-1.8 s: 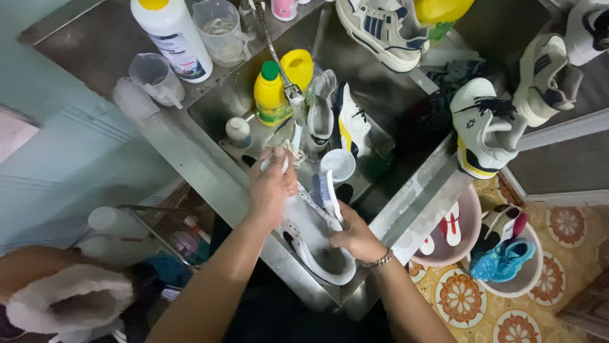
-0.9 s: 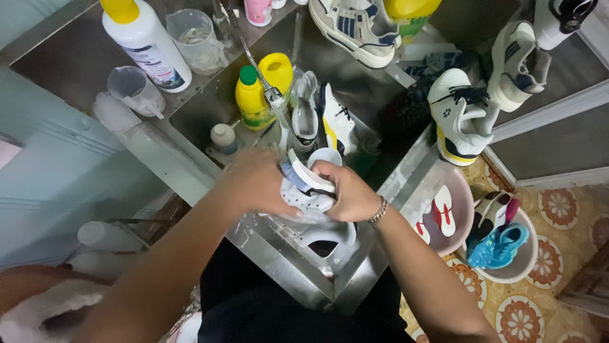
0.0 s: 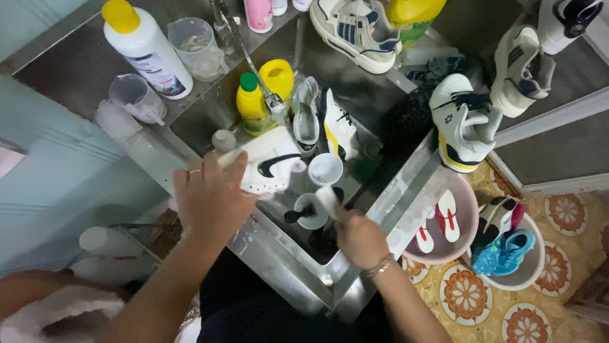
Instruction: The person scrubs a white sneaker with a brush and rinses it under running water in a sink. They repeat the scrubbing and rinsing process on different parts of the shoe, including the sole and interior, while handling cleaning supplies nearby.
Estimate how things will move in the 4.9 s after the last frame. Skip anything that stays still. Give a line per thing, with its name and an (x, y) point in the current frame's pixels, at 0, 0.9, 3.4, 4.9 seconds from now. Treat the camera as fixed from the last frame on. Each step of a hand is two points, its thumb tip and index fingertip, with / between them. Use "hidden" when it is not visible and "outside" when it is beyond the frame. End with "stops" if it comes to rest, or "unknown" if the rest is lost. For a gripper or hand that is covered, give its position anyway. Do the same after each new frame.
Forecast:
white sneaker with black swoosh: (249, 171) (233, 176) (288, 202) (280, 167)
white scrub brush with blue bristles: (330, 203) (304, 211) stops
left hand: (250, 194)/(242, 154) (216, 211)/(200, 175) (274, 219)/(259, 194) (284, 122)/(288, 127)
right hand: (338, 225)/(335, 208) (403, 178)/(392, 183) (421, 312)/(415, 317) (284, 135)/(273, 138)

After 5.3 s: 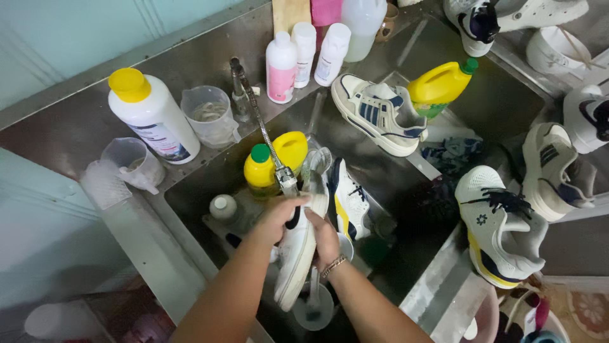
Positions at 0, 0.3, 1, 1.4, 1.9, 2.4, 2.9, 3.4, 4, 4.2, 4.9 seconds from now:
white sneaker with black swoosh: (300, 243) (300, 246) (298, 234) (302, 232) (302, 230) (305, 226) (319, 215) (317, 217) (328, 223) (354, 222) (337, 217)
left hand: (308, 200)/(309, 201) (308, 195)/(308, 200) (312, 203)/(309, 200) (315, 200)/(311, 195) (314, 224)/(316, 209) (319, 203)/(310, 196) (302, 202)/(296, 214) (314, 205)/(310, 206) (302, 201)/(313, 204) (309, 230)/(316, 195) (327, 221)/(327, 214)
right hand: (309, 212)/(303, 210) (307, 213)/(296, 213) (316, 206)/(311, 208) (316, 205)/(302, 206) (316, 200)/(296, 202) (317, 204)/(302, 204) (334, 199)/(316, 202) (323, 201)/(310, 206) (347, 202)/(329, 206) (380, 196)/(349, 202) (344, 215)/(335, 211)

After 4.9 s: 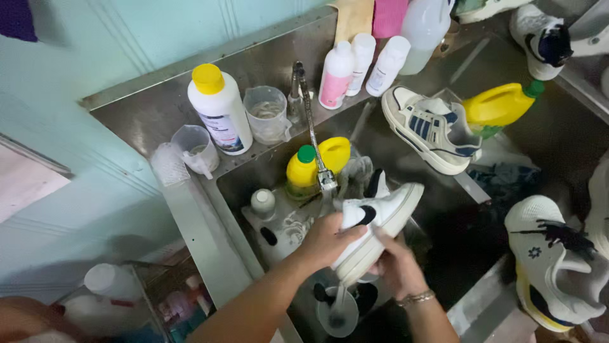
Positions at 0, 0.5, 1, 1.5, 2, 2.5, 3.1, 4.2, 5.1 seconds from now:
white sneaker with black swoosh: (373, 229) (359, 222) (363, 221) (359, 219) (358, 220) (356, 220) (352, 219) (359, 214) (361, 215)
left hand: (363, 231)/(363, 223) (347, 207)/(341, 212) (351, 201)/(354, 210) (352, 208)/(353, 209) (351, 205)/(351, 204) (350, 211)/(349, 203) (347, 205)/(347, 211) (357, 207)/(353, 210) (352, 196)/(347, 204)
right hand: (380, 228)/(370, 222) (361, 210)/(348, 215) (365, 213)/(354, 212) (366, 210)/(356, 209) (364, 209)/(354, 209) (362, 211)/(352, 210) (361, 211)/(351, 210) (358, 212)/(370, 213) (356, 212)/(381, 219)

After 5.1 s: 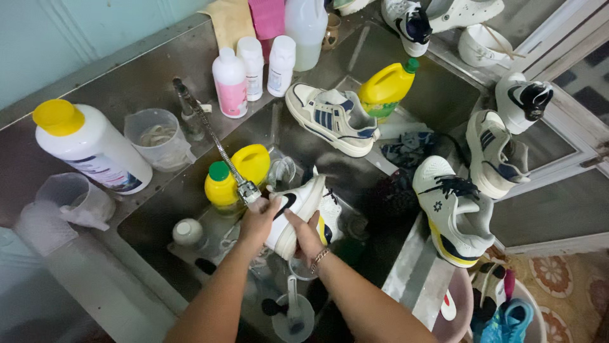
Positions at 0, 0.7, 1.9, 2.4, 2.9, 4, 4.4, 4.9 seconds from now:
white sneaker with black swoosh: (293, 214) (296, 214) (289, 182) (311, 201) (299, 269) (293, 239) (291, 217) (264, 233)
left hand: (278, 199)/(277, 208) (284, 205)/(281, 209) (270, 209)/(275, 199) (264, 197)/(276, 193) (282, 207)/(280, 203) (272, 256)/(284, 246) (270, 230)/(265, 226) (249, 220)/(245, 234)
right hand: (286, 214)/(315, 213) (288, 212)/(312, 210) (273, 233)/(313, 182) (284, 245)/(333, 197) (331, 275)/(306, 274) (308, 232)/(299, 233) (288, 220)/(298, 221) (266, 234)/(267, 232)

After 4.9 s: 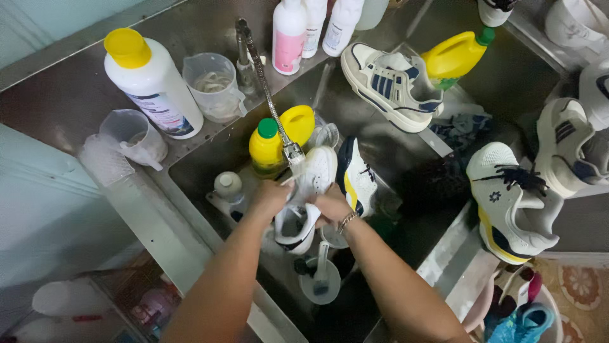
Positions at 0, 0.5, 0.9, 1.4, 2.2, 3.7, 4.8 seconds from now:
white sneaker with black swoosh: (305, 197) (301, 203) (303, 194) (312, 184) (343, 172) (365, 174) (323, 182)
left hand: (292, 183)/(285, 195) (289, 187)/(278, 194) (289, 184)/(282, 187) (298, 184)/(289, 186) (294, 190)/(296, 190) (305, 175)/(319, 165) (301, 183)/(298, 180)
right hand: (308, 199)/(308, 198) (300, 203)/(300, 202) (302, 197)/(305, 195) (309, 184)/(319, 174) (335, 175)/(358, 180) (357, 185)/(376, 158) (316, 189)/(339, 167)

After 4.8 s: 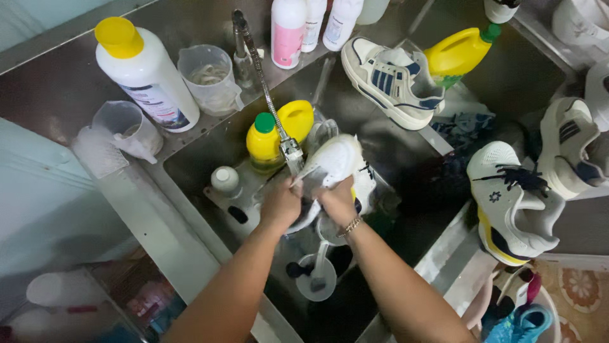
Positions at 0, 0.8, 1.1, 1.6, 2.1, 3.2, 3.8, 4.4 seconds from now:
white sneaker with black swoosh: (322, 181) (299, 197) (299, 195) (314, 180) (335, 183) (345, 181) (361, 160) (361, 207)
left hand: (299, 182)/(297, 179) (283, 194)/(277, 203) (286, 192)/(280, 200) (291, 188)/(286, 189) (296, 181)/(287, 190) (304, 185)/(290, 195) (309, 195)/(318, 173) (302, 172)/(315, 167)
right hand: (314, 189)/(337, 167) (310, 200)/(310, 204) (312, 200)/(311, 199) (318, 187)/(321, 174) (327, 188)/(329, 187) (336, 187)/(342, 186) (348, 175)/(380, 158) (384, 205)/(387, 190)

